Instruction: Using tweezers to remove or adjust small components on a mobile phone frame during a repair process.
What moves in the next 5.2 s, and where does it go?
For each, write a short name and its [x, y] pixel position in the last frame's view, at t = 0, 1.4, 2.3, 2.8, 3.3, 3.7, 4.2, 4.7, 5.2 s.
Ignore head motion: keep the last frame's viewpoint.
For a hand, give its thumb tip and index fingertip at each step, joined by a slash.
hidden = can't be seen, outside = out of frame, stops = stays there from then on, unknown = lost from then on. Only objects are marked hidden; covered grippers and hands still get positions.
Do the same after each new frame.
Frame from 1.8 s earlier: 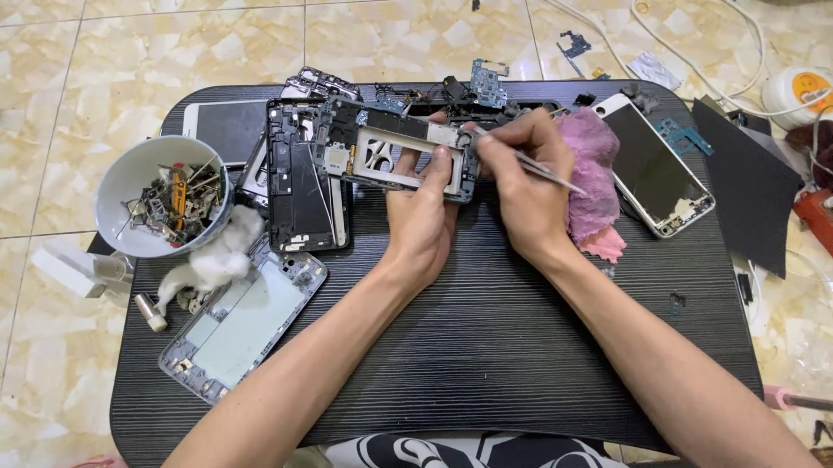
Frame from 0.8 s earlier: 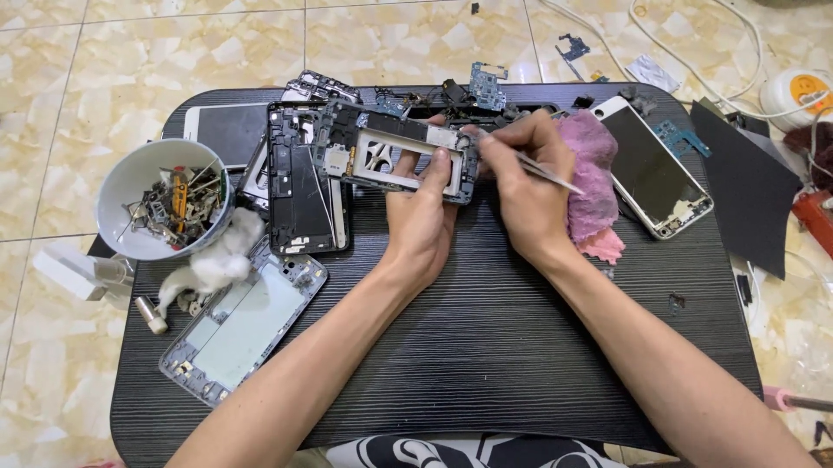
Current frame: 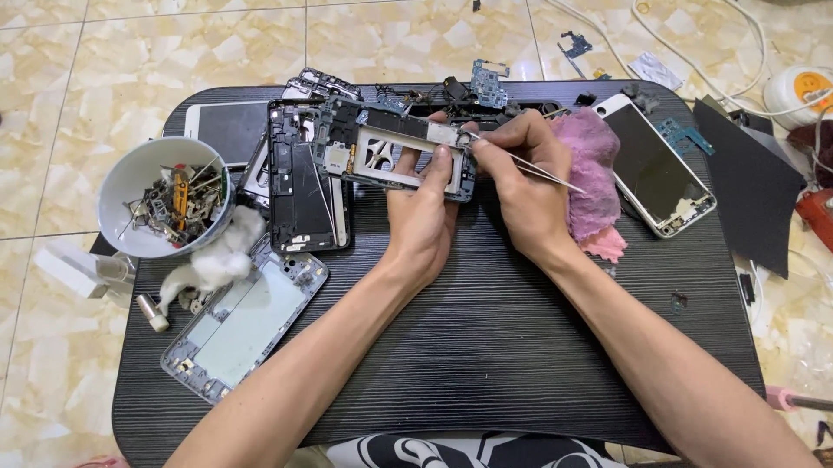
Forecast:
right hand: [479, 139]/[493, 141] [479, 138]/[492, 138] [493, 131]/[506, 133] [490, 130]/[498, 135] [488, 132]/[498, 135] [494, 128]/[504, 131] [486, 131]/[496, 136] stops

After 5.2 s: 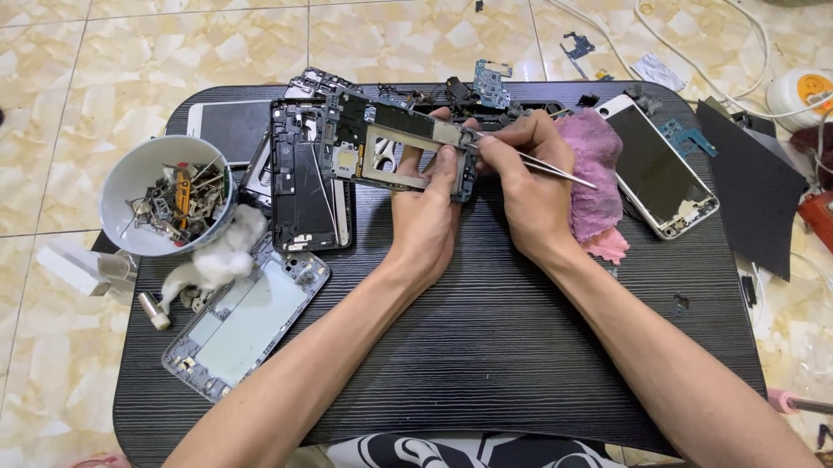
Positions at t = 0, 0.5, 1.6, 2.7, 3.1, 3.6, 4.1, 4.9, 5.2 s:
gray phone midframe with rectangular cutout: [400, 146] [400, 146] [398, 148] [400, 149] [401, 150] [398, 148] [407, 129] [437, 91] [452, 93]
left hand: [448, 148]/[442, 113] [445, 146]/[441, 114] [448, 149]/[442, 114] [444, 148]/[441, 116] [445, 149]/[442, 116] [443, 149]/[440, 117] [452, 140]/[440, 128] [456, 137]/[445, 117] [438, 134]/[449, 128]
right hand: [488, 139]/[502, 143] [488, 136]/[503, 138] [488, 140]/[500, 143] [488, 139]/[501, 142] [488, 138]/[501, 144] [484, 139]/[497, 143] [504, 120]/[505, 124] [487, 144]/[500, 138] [480, 158]/[496, 147]

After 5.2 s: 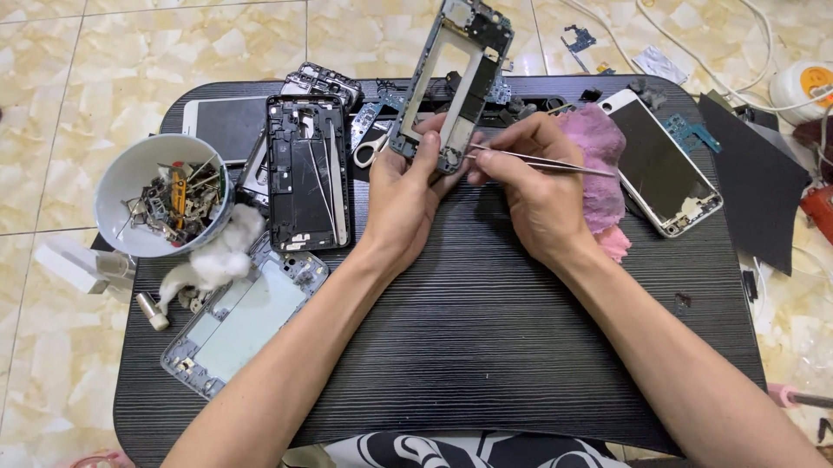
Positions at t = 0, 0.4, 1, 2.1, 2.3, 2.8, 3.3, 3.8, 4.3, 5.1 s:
gray phone midframe with rectangular cutout: [450, 86] [457, 95] [461, 92] [459, 82] [459, 84] [459, 88] [459, 84] [462, 89] stops
metal tweezers: [539, 161] [525, 161] [518, 167] [512, 165] [510, 167] [515, 163] [515, 161] [515, 160] stops
left hand: [436, 128]/[448, 121] [425, 129]/[442, 124] [421, 124]/[433, 122] [422, 124]/[429, 124] [421, 124]/[430, 125] [421, 124]/[430, 123] [419, 124]/[428, 124] [424, 123]/[435, 124] stops
right hand: [479, 152]/[495, 141] [470, 155]/[483, 144] [467, 157]/[481, 148] [465, 153]/[476, 147] [463, 155]/[473, 148] [464, 155]/[475, 147] [461, 154]/[474, 147] [457, 159]/[471, 151] [461, 160]/[472, 153] [459, 152]/[470, 146]

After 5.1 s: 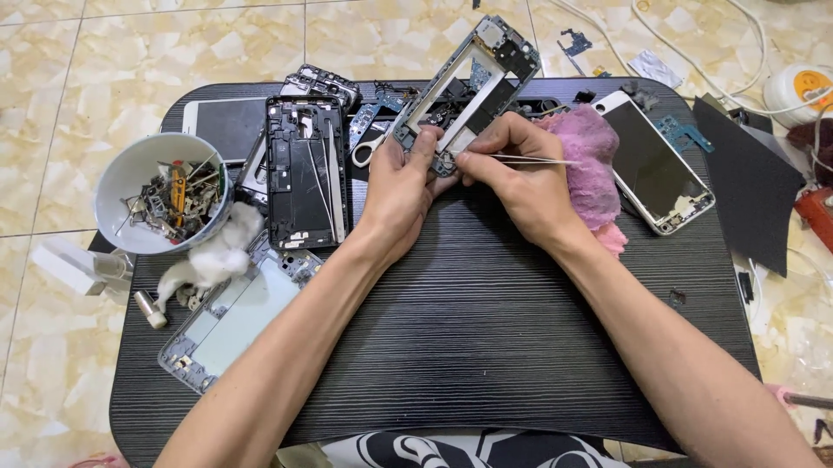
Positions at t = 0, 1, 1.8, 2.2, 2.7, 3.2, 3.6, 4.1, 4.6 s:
gray phone midframe with rectangular cutout: [463, 95] [464, 98] [463, 94] [462, 92] [464, 91] [453, 90] [448, 89] [447, 89] [432, 81]
left hand: [423, 130]/[437, 132] [426, 128]/[440, 131] [425, 129]/[439, 131] [422, 129]/[436, 131] [425, 127]/[440, 128] [417, 132]/[430, 131] [418, 129]/[428, 126] [418, 134]/[421, 131] [411, 127]/[412, 118]
right hand: [459, 156]/[470, 151] [462, 159]/[477, 155] [465, 150]/[480, 147] [466, 149]/[481, 146] [465, 147]/[481, 144] [464, 147]/[478, 145] [463, 146]/[477, 143] [459, 151]/[472, 148] [478, 141]/[490, 130]

